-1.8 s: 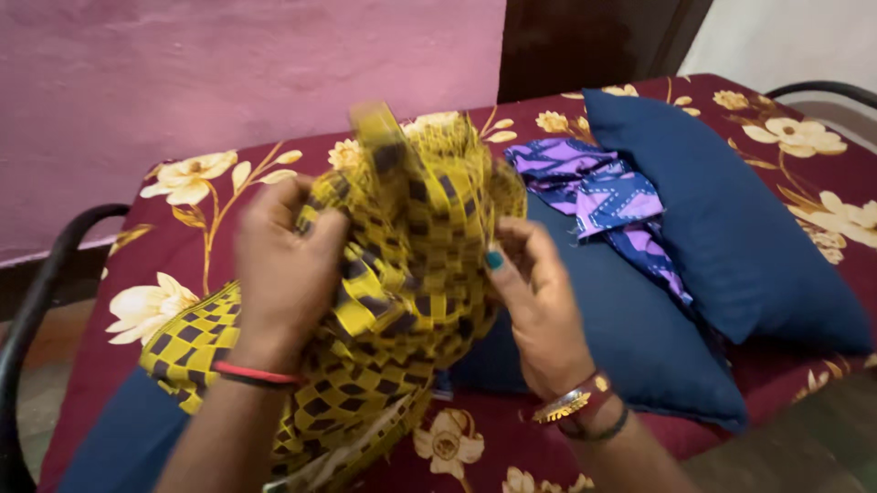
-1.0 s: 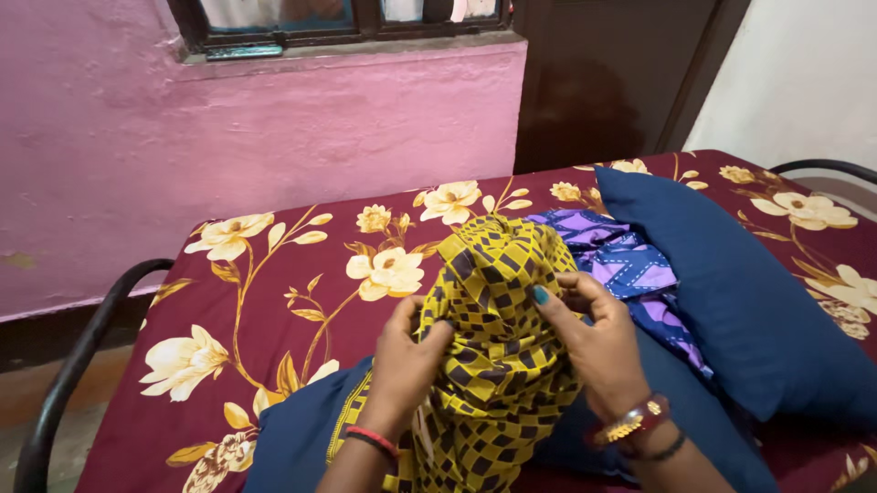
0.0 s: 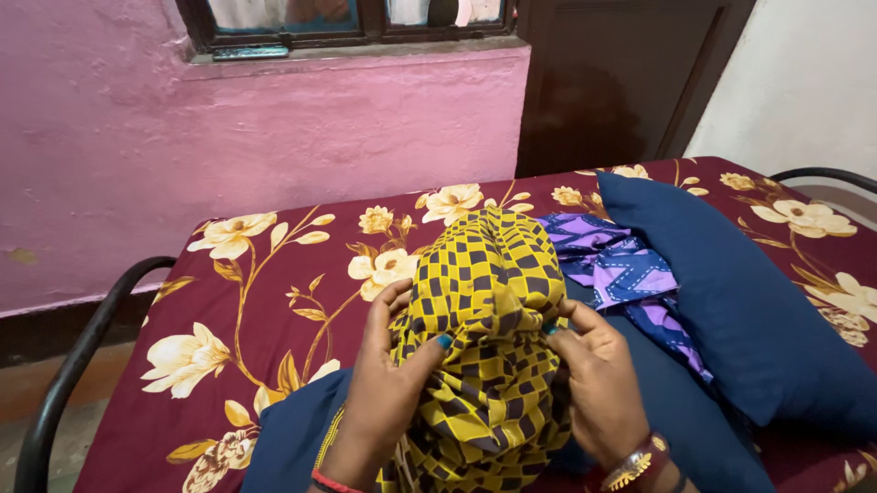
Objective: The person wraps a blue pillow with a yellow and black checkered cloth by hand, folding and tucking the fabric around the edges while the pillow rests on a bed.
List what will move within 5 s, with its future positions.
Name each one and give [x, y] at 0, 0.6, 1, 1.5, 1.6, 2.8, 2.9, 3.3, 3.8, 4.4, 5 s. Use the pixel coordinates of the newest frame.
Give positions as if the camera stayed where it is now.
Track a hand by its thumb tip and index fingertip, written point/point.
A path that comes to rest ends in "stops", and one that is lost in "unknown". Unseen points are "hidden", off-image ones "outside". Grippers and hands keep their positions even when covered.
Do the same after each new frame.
yellow and black checkered pillowcase: [482, 342] [476, 337] [476, 345] [472, 351] [476, 356] [468, 353] [467, 354] [468, 357] [470, 361] [471, 363] [475, 366]
dark blue pillow: [302, 438] [298, 439] [301, 436] [288, 446] [287, 446] [288, 452] [290, 450] [294, 447] [289, 457] stops
left hand: [440, 343]/[412, 283] [512, 388]/[456, 282] [503, 466]/[422, 305] [431, 330]/[420, 315] [445, 336]/[428, 322] [475, 403]/[425, 348] [496, 410]/[436, 343] [501, 447]/[426, 350] [417, 384]/[396, 330] [421, 396]/[400, 344] [414, 404]/[381, 348]
right hand: [546, 332]/[533, 307] [567, 334]/[546, 308] [551, 332]/[525, 321] [527, 361]/[516, 324] [528, 365]/[516, 330] [527, 368]/[531, 350] [527, 374]/[533, 353] [537, 372]/[529, 348] [526, 374]/[524, 345] [570, 382]/[530, 344] [536, 371]/[541, 357]

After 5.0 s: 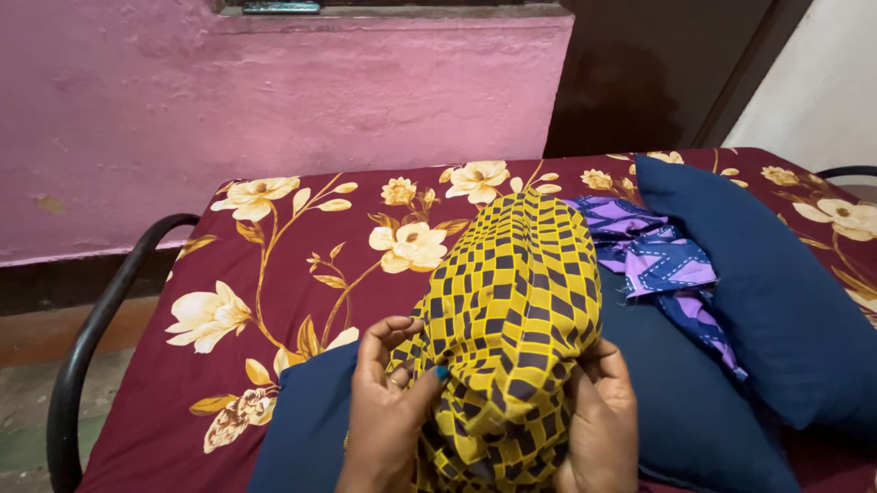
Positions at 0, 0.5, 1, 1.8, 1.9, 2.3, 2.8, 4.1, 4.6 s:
yellow and black checkered pillowcase: [504, 342] [524, 347] [548, 362] [552, 357] [557, 363] [570, 364] [569, 294] [513, 381] [478, 349]
dark blue pillow: [315, 422] [336, 416] [349, 410] [293, 395] [313, 387] [353, 417] [291, 315] [333, 380] [301, 380]
left hand: [442, 375]/[410, 318] [469, 371]/[444, 319] [450, 409]/[408, 373] [351, 380]/[342, 364] [360, 389]/[349, 372] [426, 454]/[433, 434] [378, 393]/[380, 376] [383, 432]/[387, 409] [384, 439]/[375, 399]
right hand: [566, 352]/[571, 338] [542, 384]/[578, 294] [600, 358]/[616, 337] [714, 357]/[716, 350] [713, 359]/[715, 351] [701, 350]/[695, 344] [735, 373]/[742, 350] [554, 345]/[594, 314] [543, 316]/[558, 284]

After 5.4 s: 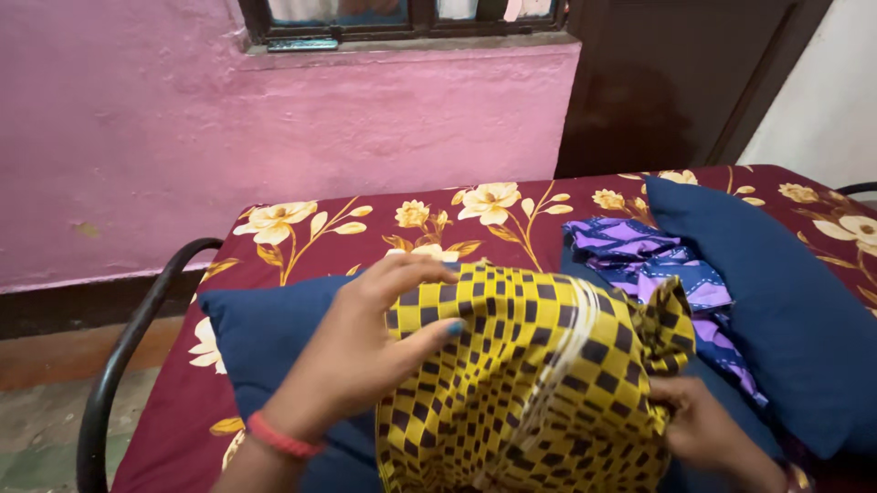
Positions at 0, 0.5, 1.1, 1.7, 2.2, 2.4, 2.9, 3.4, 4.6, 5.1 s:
yellow and black checkered pillowcase: [528, 377] [560, 392] [569, 416] [561, 394] [569, 410] [575, 400] [601, 414] [592, 414] [606, 434] [618, 443]
dark blue pillow: [295, 356] [318, 369] [322, 380] [356, 382] [378, 375] [381, 376] [386, 379] [385, 381] [390, 381] [396, 379]
left hand: [453, 326]/[451, 274] [464, 343]/[455, 298] [437, 349]/[459, 312] [483, 365]/[476, 335] [509, 398]/[520, 366] [489, 364]/[504, 339] [527, 397]/[523, 347] [516, 401]/[532, 357] [554, 438]/[562, 359] [555, 463]/[576, 378]
right hand: [638, 426]/[612, 396] [703, 464]/[698, 381] [658, 414]/[663, 402] [560, 386]/[572, 384] [609, 352]/[603, 349] [673, 330]/[653, 317] [662, 361]/[641, 337] [657, 387]/[649, 366] [624, 371]/[598, 338] [612, 369]/[608, 373]

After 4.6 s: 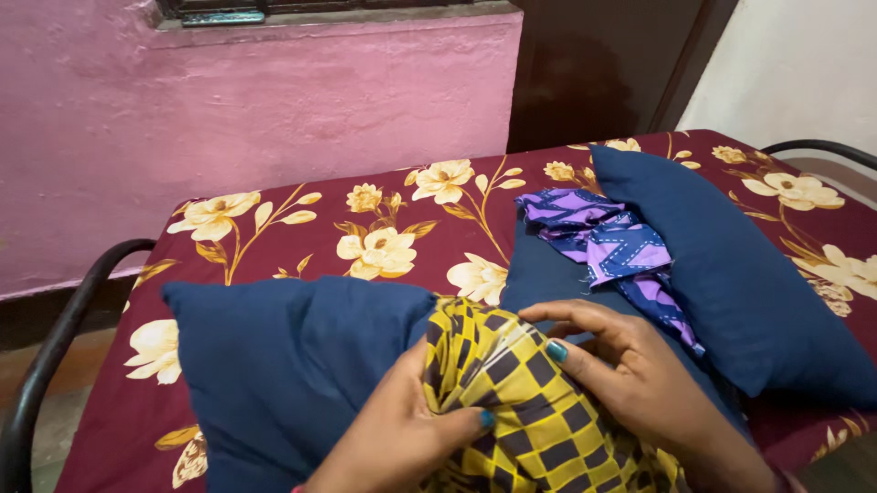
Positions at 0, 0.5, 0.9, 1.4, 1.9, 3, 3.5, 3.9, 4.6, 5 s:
dark blue pillow: [315, 377] [323, 374] [324, 379] [326, 382] [314, 384] [339, 392] [338, 388] [332, 385] [330, 372] [329, 373]
left hand: [485, 415]/[493, 335] [490, 439]/[509, 352] [507, 402]/[496, 346] [538, 426]/[502, 344] [459, 379]/[454, 346] [499, 350]/[493, 313] [483, 340]/[476, 298] [500, 346]/[485, 307] [484, 333]/[470, 301] [483, 327]/[469, 299]
right hand: [553, 340]/[528, 310] [542, 339]/[539, 344] [530, 316]/[517, 315] [492, 322]/[499, 321] [529, 327]/[510, 309] [514, 306]/[506, 298] [532, 319]/[524, 310] [515, 306]/[512, 303] [564, 331]/[552, 322] [565, 340]/[551, 321]

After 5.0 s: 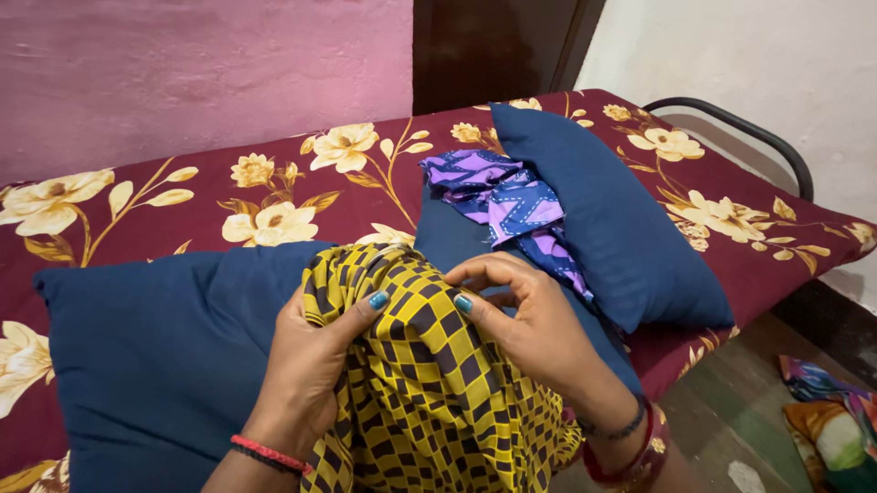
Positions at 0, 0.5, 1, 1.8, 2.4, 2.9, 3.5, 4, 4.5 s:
yellow and black checkered pillowcase: [432, 370] [423, 372] [424, 374] [423, 376] [423, 374] [433, 368] [419, 373] [397, 372] [438, 387]
dark blue pillow: [199, 367] [193, 367] [195, 367] [194, 367] [196, 367] [193, 368] [193, 379] [189, 380] [197, 387]
left hand: [378, 296]/[365, 268] [373, 294]/[362, 268] [371, 293]/[362, 269] [370, 294]/[359, 271] [370, 294]/[358, 268] [374, 290]/[362, 267] [376, 290]/[364, 264] [384, 298]/[370, 268] [398, 310]/[381, 271]
right hand: [462, 300]/[449, 282] [460, 307]/[448, 281] [443, 357]/[451, 272] [462, 336]/[464, 283] [473, 333]/[466, 287] [512, 281]/[492, 259] [464, 343]/[469, 327] [400, 368]/[404, 362] [477, 303]/[462, 277]

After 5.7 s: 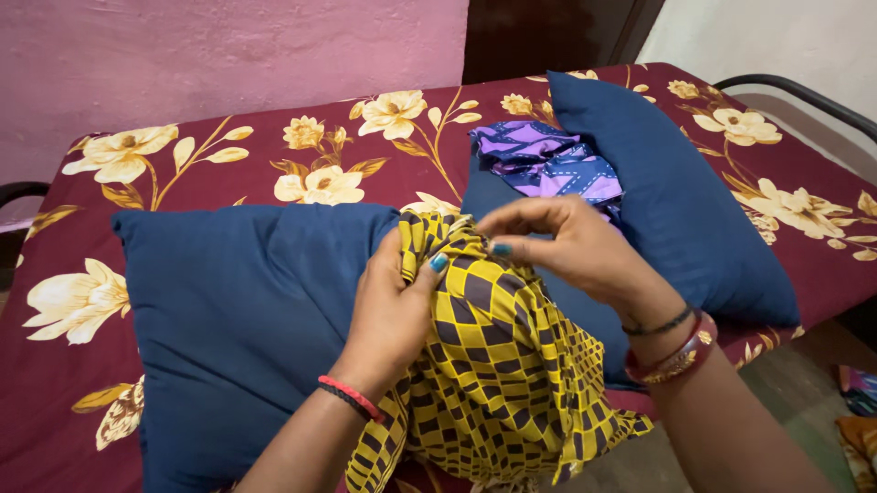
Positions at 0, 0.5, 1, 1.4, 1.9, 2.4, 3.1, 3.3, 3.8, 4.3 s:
yellow and black checkered pillowcase: [493, 356] [489, 357] [491, 352] [488, 357] [494, 351] [491, 356] [494, 352] [495, 351] [501, 343] [490, 337]
left hand: [438, 259]/[437, 227] [473, 282]/[455, 232] [445, 289]/[445, 231] [433, 321]/[439, 252] [448, 289]/[451, 227] [457, 284]/[459, 242] [448, 286]/[446, 241] [446, 288]/[448, 235] [447, 267]/[448, 231] [456, 253]/[448, 231]
right hand: [498, 243]/[485, 229] [462, 230]/[464, 232] [517, 256]/[500, 242] [478, 230]/[475, 238] [574, 209]/[566, 199] [504, 273]/[497, 249] [641, 129]/[564, 122] [662, 182]/[568, 191] [554, 295]/[528, 249] [512, 330]/[524, 313]

